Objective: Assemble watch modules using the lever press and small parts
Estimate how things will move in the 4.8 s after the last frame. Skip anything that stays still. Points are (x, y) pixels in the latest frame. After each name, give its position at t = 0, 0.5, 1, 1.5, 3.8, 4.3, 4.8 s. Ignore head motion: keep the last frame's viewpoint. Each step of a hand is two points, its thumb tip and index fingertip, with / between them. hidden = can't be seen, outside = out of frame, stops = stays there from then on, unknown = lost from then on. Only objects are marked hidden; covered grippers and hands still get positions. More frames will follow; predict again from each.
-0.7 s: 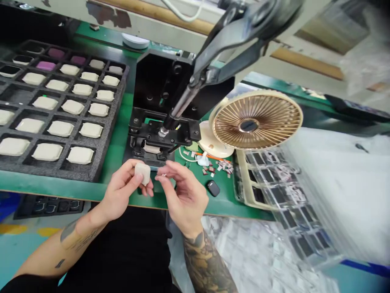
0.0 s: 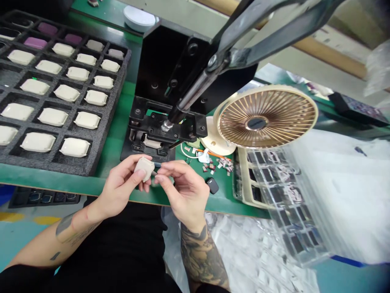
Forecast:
black metal tweezers: (183, 181) (183, 181) (183, 181) (183, 181) (183, 181) (191, 183) (200, 184)
cream watch module: outside outside outside outside (3, 58) (60, 104) (147, 173)
left hand: (146, 170)/(151, 161) (144, 170)/(152, 160) (144, 172)/(152, 159) (142, 173)/(152, 160) outside unknown
right hand: (156, 175)/(159, 165) (153, 179)/(155, 165) (145, 177)/(154, 159) (150, 174)/(147, 172) unknown

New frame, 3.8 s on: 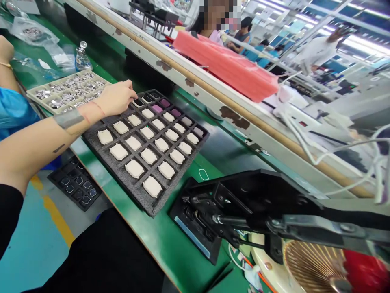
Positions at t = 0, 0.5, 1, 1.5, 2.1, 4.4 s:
black metal tweezers: (218, 278) outside outside outside outside outside
cream watch module: (136, 103) (158, 149) (210, 264) (202, 253) (202, 249) hidden

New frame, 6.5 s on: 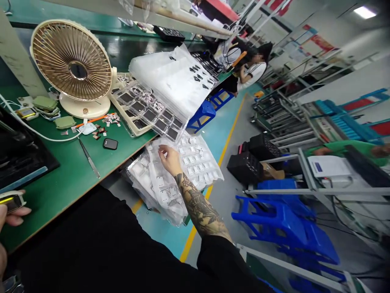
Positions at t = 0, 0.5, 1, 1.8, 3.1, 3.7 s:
cream watch back cover: hidden hidden (168, 153) outside outside outside
right hand: (158, 150)/(158, 147) (150, 144)/(153, 142) (169, 155)/(167, 153) (10, 196)/outside unknown

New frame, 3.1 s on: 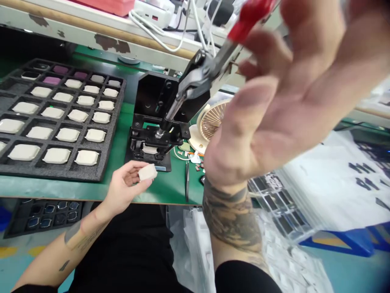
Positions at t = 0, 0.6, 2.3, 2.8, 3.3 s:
black metal tweezers: (187, 181) (187, 181) (187, 181) (188, 181) (203, 187)
press lever with red handle: (251, 16) (232, 40) hidden (124, 126) (124, 126)
cream watch module: (147, 173) (147, 182) hidden hidden hidden
cream watch back cover: (147, 172) (147, 181) hidden hidden hidden
left hand: (153, 183)/(148, 171) (142, 192)/(149, 168) outside unknown
right hand: (260, 93)/(251, 31) (157, 159)/(147, 149) unknown

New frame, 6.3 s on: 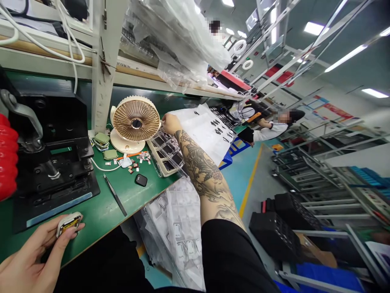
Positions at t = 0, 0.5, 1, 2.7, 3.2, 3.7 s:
cream watch module: hidden (67, 227) (77, 231) hidden hidden (61, 218)
right hand: (157, 122)/(160, 119) (158, 157)/(156, 155) (83, 201)/(60, 206) (176, 197)/(175, 195) (191, 180)/(195, 178) (216, 178)/(220, 177)

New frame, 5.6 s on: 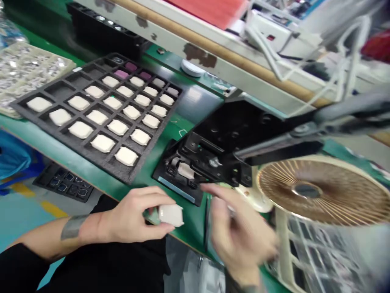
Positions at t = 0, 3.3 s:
left hand: (172, 226)/(177, 209) (143, 190)/(147, 172)

